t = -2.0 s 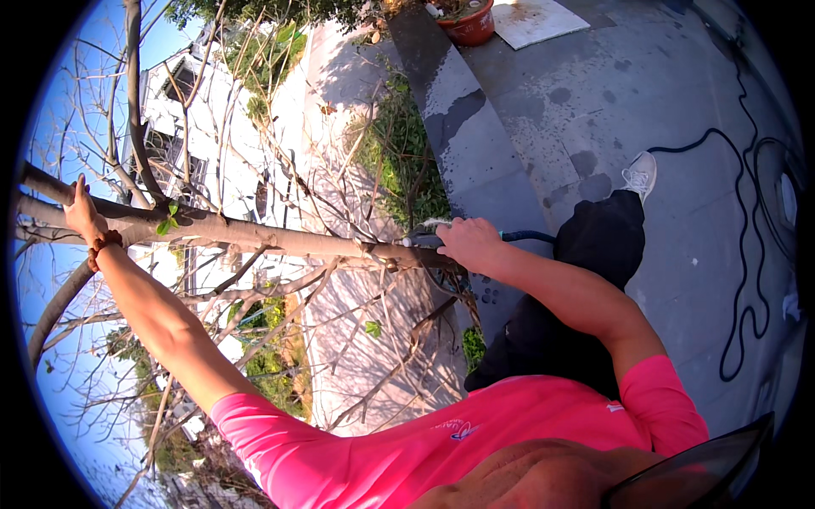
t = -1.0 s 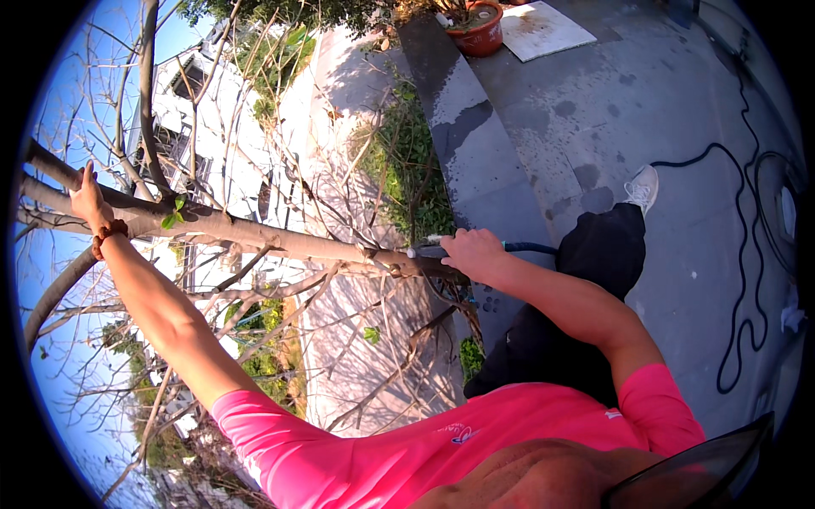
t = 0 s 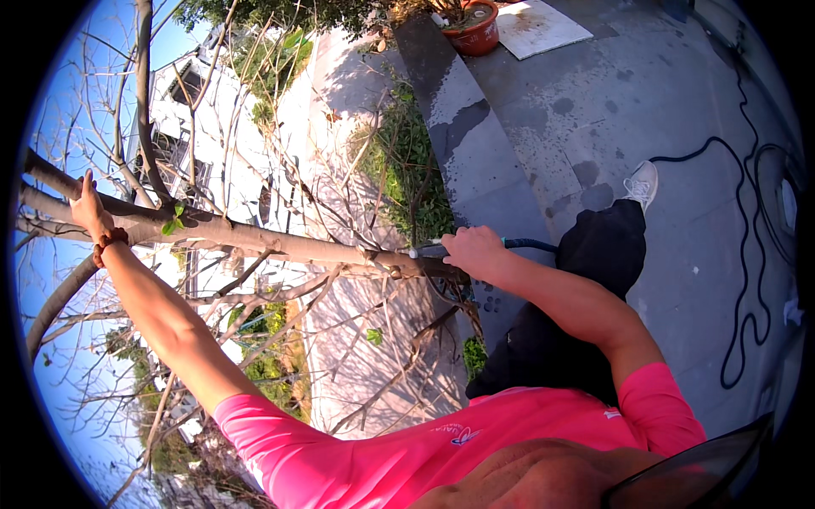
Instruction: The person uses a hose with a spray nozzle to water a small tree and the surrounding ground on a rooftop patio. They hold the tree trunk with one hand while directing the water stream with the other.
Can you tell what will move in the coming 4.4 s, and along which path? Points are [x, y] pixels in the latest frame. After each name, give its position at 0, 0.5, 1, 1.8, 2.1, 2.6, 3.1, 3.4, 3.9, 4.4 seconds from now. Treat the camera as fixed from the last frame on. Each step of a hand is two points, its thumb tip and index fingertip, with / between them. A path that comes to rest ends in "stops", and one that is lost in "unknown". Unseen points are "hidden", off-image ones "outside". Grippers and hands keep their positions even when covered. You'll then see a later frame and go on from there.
garden hose with spray nozzle: [434, 251] [432, 250] [433, 257] [450, 291] [430, 257] [433, 259] [434, 258] [439, 267] [438, 260] [440, 257]
right hand: [449, 267]/[457, 250] [448, 261]/[457, 248] [450, 268]/[455, 256] [466, 295]/[468, 283] [449, 270]/[457, 258] [452, 272]/[459, 262] [455, 271]/[459, 257] [459, 275]/[461, 261] [460, 266]/[460, 258] [460, 262]/[462, 254]

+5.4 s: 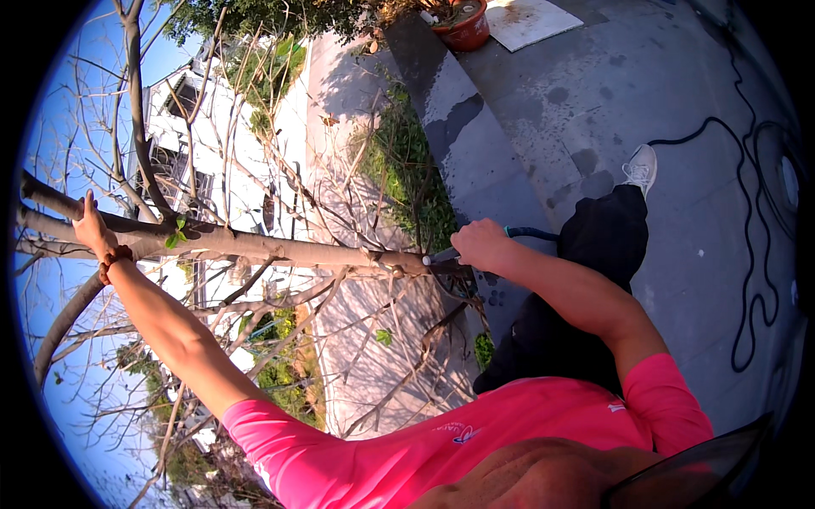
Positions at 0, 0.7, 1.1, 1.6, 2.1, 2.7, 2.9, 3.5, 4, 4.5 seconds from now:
garden hose with spray nozzle: [446, 256] [440, 253] [440, 245] [438, 246] [441, 258] [441, 251] [456, 285] stops
right hand: [466, 256]/[468, 250] [463, 262]/[466, 255] [462, 255]/[466, 248] [462, 256]/[463, 246] [465, 264]/[465, 256] [465, 262]/[465, 253] [481, 285]/[478, 275] [478, 277]/[476, 270] stops

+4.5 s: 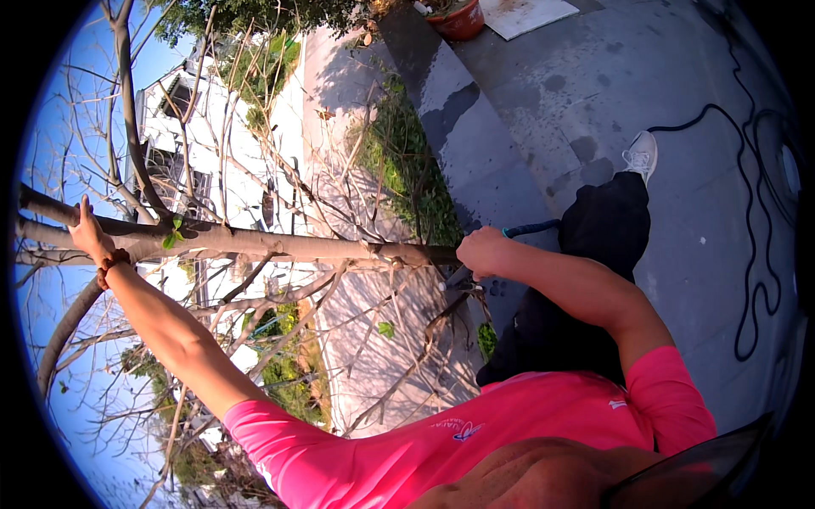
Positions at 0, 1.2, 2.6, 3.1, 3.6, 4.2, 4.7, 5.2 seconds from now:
garden hose with spray nozzle: [458, 275] [445, 239] [441, 252] [442, 260] [440, 256] [435, 255] stops
right hand: [479, 266]/[480, 263] [475, 244]/[469, 239] [468, 256]/[466, 249] [469, 260]/[467, 256] [468, 257]/[465, 251] [464, 260]/[462, 254] [469, 252]/[466, 248] [470, 254]/[465, 249]

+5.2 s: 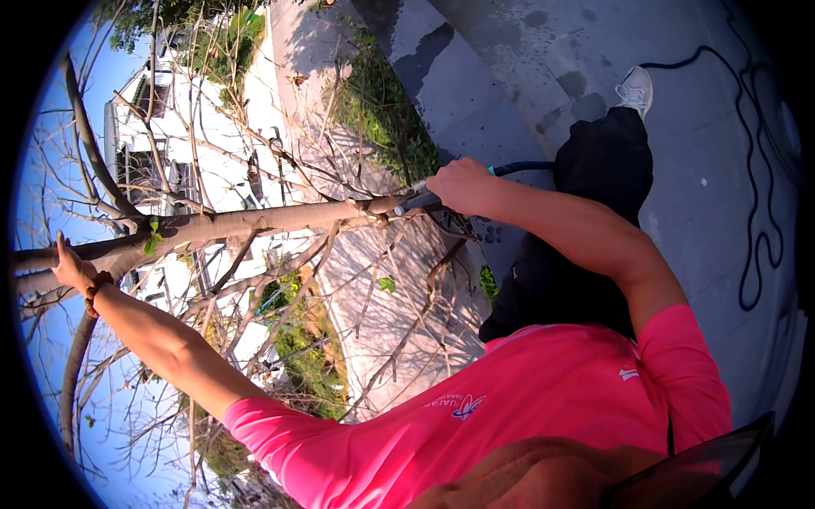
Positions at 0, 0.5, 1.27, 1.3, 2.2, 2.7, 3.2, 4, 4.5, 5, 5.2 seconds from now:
garden hose with spray nozzle: [420, 201] [419, 205] [450, 246] [449, 246] [444, 237] [439, 235] [435, 230] [419, 212] [420, 207] [419, 212] [439, 236]
right hand: [457, 203]/[451, 198] [455, 203]/[453, 203] [474, 224]/[467, 222] [474, 224]/[466, 221] [472, 224]/[468, 222] [470, 223]/[462, 219] [467, 220]/[461, 217] [453, 207]/[452, 205] [456, 203]/[452, 202] [459, 211]/[453, 208] [468, 224]/[463, 221]

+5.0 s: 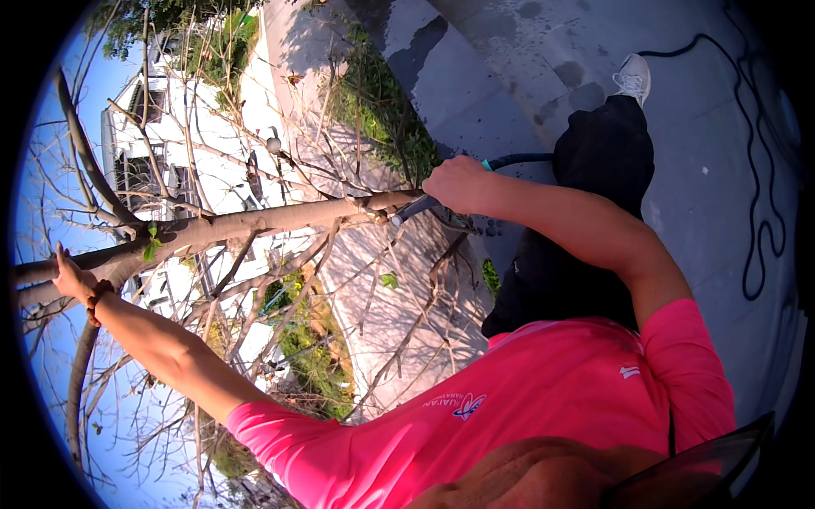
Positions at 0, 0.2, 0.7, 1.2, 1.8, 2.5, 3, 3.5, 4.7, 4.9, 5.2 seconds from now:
garden hose with spray nozzle: [416, 207] [438, 230] [442, 233] [443, 233] [441, 241] [422, 205] [419, 208] [424, 199] [449, 249] [425, 216] [447, 244]
right hand: [456, 204]/[450, 202] [466, 217]/[461, 214] [464, 218]/[465, 216] [463, 232]/[465, 219] [454, 246]/[464, 226] [443, 223]/[452, 204] [443, 224]/[451, 204] [447, 218]/[454, 201] [463, 250]/[467, 231] [446, 229]/[454, 212] [461, 241]/[465, 226]

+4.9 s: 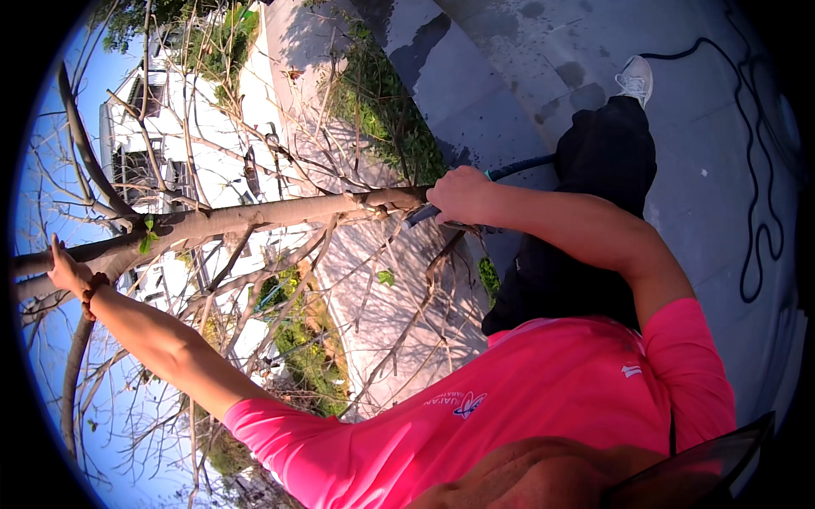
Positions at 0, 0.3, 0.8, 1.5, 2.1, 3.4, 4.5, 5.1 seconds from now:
garden hose with spray nozzle: [424, 213] [446, 240] [440, 242] [418, 203] [427, 215] [434, 223] [418, 200] [414, 197]
right hand: [445, 226]/[453, 208] [461, 238]/[464, 223] [456, 242]/[462, 224] [442, 215]/[448, 198] [449, 227]/[456, 210] [453, 233]/[457, 210] [443, 211]/[446, 197] [444, 209]/[449, 198]

